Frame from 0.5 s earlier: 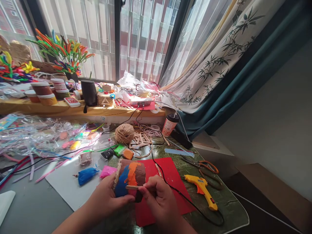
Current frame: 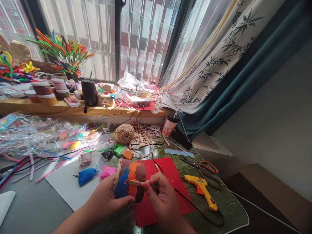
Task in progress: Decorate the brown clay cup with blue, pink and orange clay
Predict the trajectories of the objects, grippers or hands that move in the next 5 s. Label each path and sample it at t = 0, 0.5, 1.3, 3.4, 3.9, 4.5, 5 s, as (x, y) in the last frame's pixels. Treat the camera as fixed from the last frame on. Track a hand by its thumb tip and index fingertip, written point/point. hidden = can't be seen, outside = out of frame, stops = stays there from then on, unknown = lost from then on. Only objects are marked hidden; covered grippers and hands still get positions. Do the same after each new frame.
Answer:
brown clay cup: (130, 179) (131, 180) (131, 180) (133, 181) (133, 182) (135, 185) (132, 181)
wooden craft stick: (136, 183) (140, 177) (138, 182) (148, 177) (146, 175) (147, 171) (146, 174)
left hand: (133, 196)/(133, 177) (133, 198)/(133, 181) (134, 197)/(133, 188) (134, 203)/(141, 195) (135, 204)/(143, 194) (138, 202)/(152, 190) (136, 200)/(141, 191)
right hand: (145, 182)/(146, 188) (147, 175)/(149, 183) (145, 180)/(148, 187) (155, 172)/(161, 180) (153, 170)/(156, 179) (153, 167)/(157, 176) (154, 170)/(157, 179)

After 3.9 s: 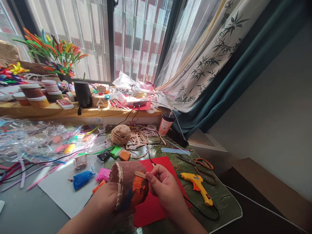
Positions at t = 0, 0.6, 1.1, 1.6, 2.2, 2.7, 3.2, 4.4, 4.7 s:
wooden craft stick: (141, 175) (143, 171) (142, 174) (142, 171) (142, 170) (151, 165) (143, 173) (146, 170) (144, 173)
left hand: (132, 205)/(140, 195) (135, 203)/(148, 190) (133, 201)/(137, 192) (135, 203)/(141, 193) (137, 201)/(146, 193) (134, 203)/(144, 188) (130, 192)/(139, 185) (132, 196)/(144, 190) (133, 198)/(142, 196)
right hand: (148, 170)/(152, 178) (149, 167)/(153, 175) (149, 170)/(153, 179) (149, 168)/(152, 177) (148, 166)/(153, 175) (158, 162)/(160, 173) (150, 170)/(153, 180) (151, 167)/(155, 177) (149, 168)/(154, 179)

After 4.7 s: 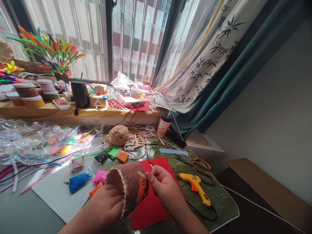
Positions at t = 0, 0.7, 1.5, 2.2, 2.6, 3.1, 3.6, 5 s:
brown clay cup: (128, 187) (130, 188) (130, 187) (124, 178) (124, 178) (124, 175) (125, 178) (121, 174)
wooden craft stick: (142, 175) (147, 173) (148, 171) (138, 178) (129, 188) (130, 184) (130, 184) (128, 178)
left hand: (132, 201)/(140, 199) (131, 202)/(138, 208) (130, 203)/(138, 200) (128, 190)/(127, 184) (128, 188)/(129, 179) (125, 183)/(126, 170) (127, 186)/(130, 172) (125, 182)/(124, 172)
right hand: (147, 170)/(153, 181) (151, 168)/(157, 178) (152, 168)/(158, 178) (143, 178)/(144, 188) (132, 189)/(139, 199) (132, 187)/(143, 201) (134, 181)/(146, 194) (132, 185)/(130, 201)

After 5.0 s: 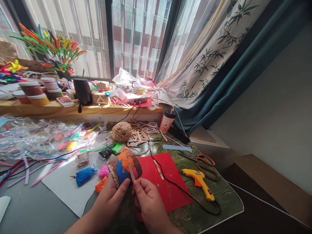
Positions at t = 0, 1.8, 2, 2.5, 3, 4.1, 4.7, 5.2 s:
wooden craft stick: (132, 173) (129, 174) (127, 173) (129, 170) (132, 169) (139, 172) (132, 170) (136, 166)
right hand: (136, 179)/(134, 194) (133, 180)/(131, 193) (131, 178)/(127, 191) (135, 175)/(130, 187) (136, 174)/(132, 185) (142, 174)/(139, 187) (136, 171)/(142, 187) (141, 166)/(141, 181)

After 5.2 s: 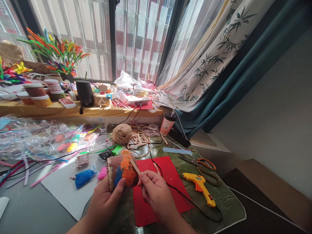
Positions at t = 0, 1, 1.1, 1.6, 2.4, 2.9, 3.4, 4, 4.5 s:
brown clay cup: (122, 171) (122, 173) (122, 173) (125, 175) (124, 173) (124, 172) (123, 172) (122, 173) (132, 184)
wooden craft stick: (136, 168) (133, 173) (133, 172) (140, 172) (133, 177) (133, 175) (135, 173) (137, 172) (155, 179)
left hand: (124, 178)/(126, 174) (128, 183)/(126, 189) (127, 182)/(126, 188) (128, 183)/(128, 188) (131, 185)/(130, 185) (131, 188)/(130, 183) (131, 187)/(130, 179) (130, 191)/(131, 177) (133, 208)/(140, 188)
right hand: (141, 168)/(141, 184) (137, 176)/(137, 191) (138, 176)/(136, 191) (147, 171)/(150, 186) (137, 183)/(134, 198) (138, 180)/(136, 196) (141, 177)/(140, 194) (140, 174)/(147, 191) (161, 177)/(174, 193)

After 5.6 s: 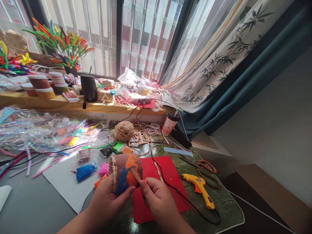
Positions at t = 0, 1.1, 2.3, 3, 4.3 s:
brown clay cup: (126, 173) (113, 162) (138, 173) (132, 179) (136, 189)
wooden craft stick: (136, 176) (148, 172) (158, 167) (152, 173) (159, 167)
bag of pink clay: (104, 169) (104, 169) (104, 169) (104, 169) (113, 170)
left hand: (132, 185)/(131, 178) (107, 153)/(111, 148) (136, 193)/(152, 186) (138, 204)/(139, 196) (116, 175)/(119, 165)
right hand: (142, 180)/(145, 197) (142, 185)/(143, 181) (155, 171)/(148, 167) (146, 186)/(142, 174) (153, 170)/(151, 171)

